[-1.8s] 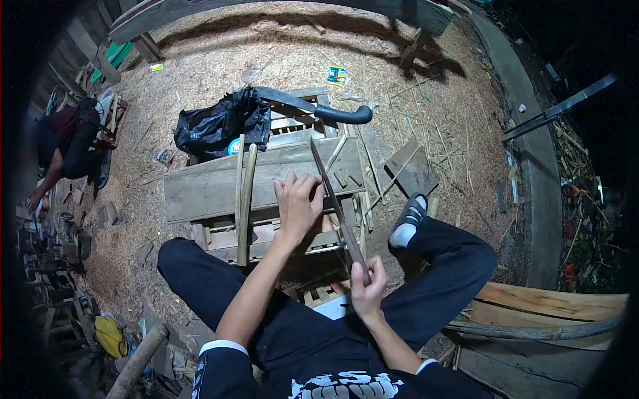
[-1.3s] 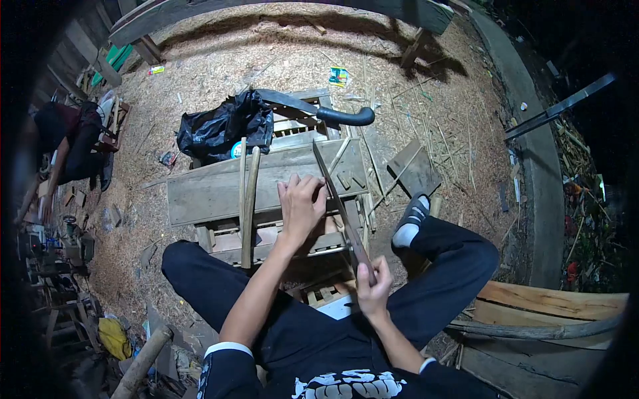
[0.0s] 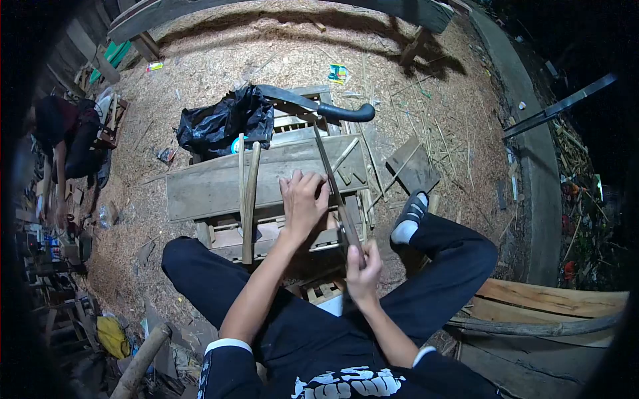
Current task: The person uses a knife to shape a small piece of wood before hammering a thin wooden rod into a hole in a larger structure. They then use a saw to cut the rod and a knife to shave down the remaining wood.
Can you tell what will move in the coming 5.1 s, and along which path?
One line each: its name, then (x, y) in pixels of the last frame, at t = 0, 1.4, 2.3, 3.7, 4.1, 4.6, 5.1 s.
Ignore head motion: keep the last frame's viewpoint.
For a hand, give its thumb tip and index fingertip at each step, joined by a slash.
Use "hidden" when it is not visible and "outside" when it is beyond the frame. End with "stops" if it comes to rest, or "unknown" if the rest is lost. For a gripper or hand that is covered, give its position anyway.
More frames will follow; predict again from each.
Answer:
hand saw with wooden handle: (338, 199) (344, 213) (381, 187) (385, 196) (388, 186) (387, 197) (384, 201)
thin wooden rod: (341, 160) (339, 157) (334, 176) (370, 172) (371, 164) (370, 182) (367, 185)
left hand: (326, 183)/(323, 179) (326, 180)/(321, 178) (317, 183)/(315, 177) (358, 176)/(360, 166) (366, 162)/(361, 159) (366, 195)/(365, 189) (356, 204)/(364, 185)
right hand: (351, 243)/(358, 256) (357, 256)/(363, 268) (385, 229)/(390, 238) (384, 242)/(387, 250) (388, 229)/(386, 239) (389, 239)/(390, 248) (387, 243)/(388, 252)

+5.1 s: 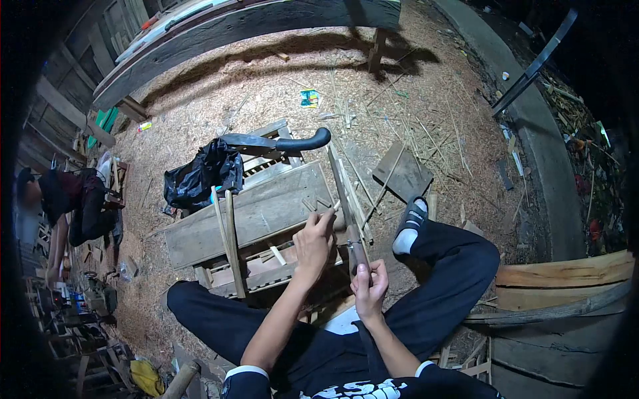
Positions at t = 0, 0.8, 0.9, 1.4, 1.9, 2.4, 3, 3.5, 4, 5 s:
hand saw with wooden handle: (349, 221) (350, 230) (349, 220) (350, 229) (354, 237) (353, 231) (355, 235) (353, 229) (349, 219) (352, 226)
right hand: (359, 262)/(365, 271) (365, 269)/(370, 279) (362, 256)/(366, 268) (363, 268)/(369, 279) (367, 277)/(370, 288) (367, 267)/(373, 280) (368, 269)/(372, 281) (368, 263)/(370, 276) (362, 247)/(369, 265) (367, 259)/(372, 272)

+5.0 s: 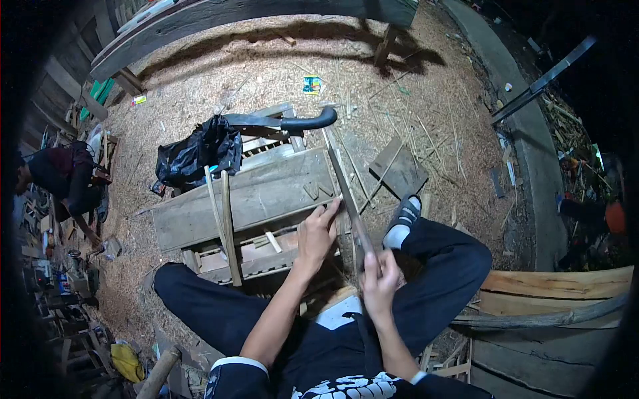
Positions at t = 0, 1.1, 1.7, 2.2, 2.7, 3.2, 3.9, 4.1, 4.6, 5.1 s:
hand saw with wooden handle: (354, 217) (351, 242) (355, 241) (352, 228) (346, 224) (345, 222) (348, 236) (347, 228) stops
thin wooden rod: (343, 194) (336, 220) (339, 229) (342, 231) (336, 224) stops
left hand: (331, 218)/(339, 196) (329, 232)/(337, 218) (331, 238)/(340, 225) (333, 246)/(344, 229) (332, 240)/(335, 226) (327, 240)/(333, 224) (330, 236)/(333, 223) stops
right hand: (368, 253)/(371, 266) (370, 273)/(370, 286) (370, 271)/(371, 285) (366, 252)/(366, 267) (358, 250)/(358, 264) (361, 247)/(362, 262) (366, 263)/(365, 278) (362, 252)/(361, 267) (358, 249)/(360, 264) (357, 248)/(357, 261)

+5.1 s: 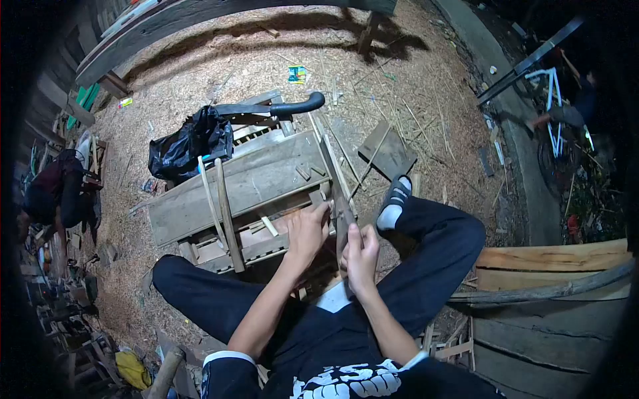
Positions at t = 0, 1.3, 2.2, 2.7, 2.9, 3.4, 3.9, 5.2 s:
hand saw with wooden handle: (340, 203) (342, 204) (345, 215) (344, 223) (346, 229) (345, 226) (343, 209) (347, 218)
left hand: (328, 214)/(329, 203) (325, 219)/(327, 204) (321, 218)/(326, 200) (322, 218)/(328, 201) (320, 217)/(327, 199) (324, 213)/(327, 198) (322, 225)/(329, 208) (322, 223)/(329, 204)
right hand: (353, 223)/(353, 237) (357, 232)/(360, 247) (363, 243)/(366, 257) (361, 251)/(364, 266) (362, 256)/(364, 272) (358, 257)/(361, 271) (359, 235)/(361, 250) (363, 247)/(364, 262)

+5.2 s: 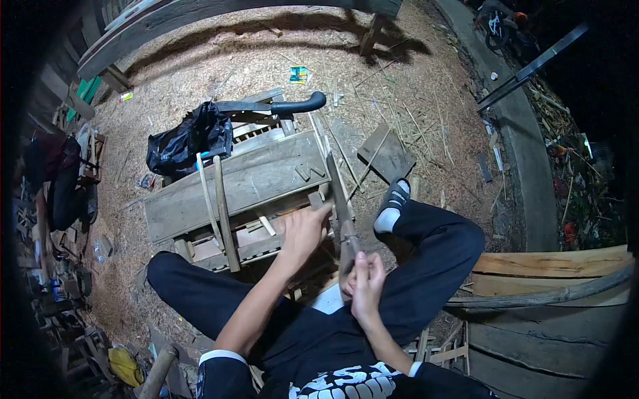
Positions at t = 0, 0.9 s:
hand saw with wooden handle: (345, 219) (351, 187)
thin wooden rod: (330, 204) (317, 196)
left hand: (320, 224)/(328, 205) (307, 208)/(306, 199)
right hand: (361, 249)/(362, 264) (361, 232)/(365, 241)

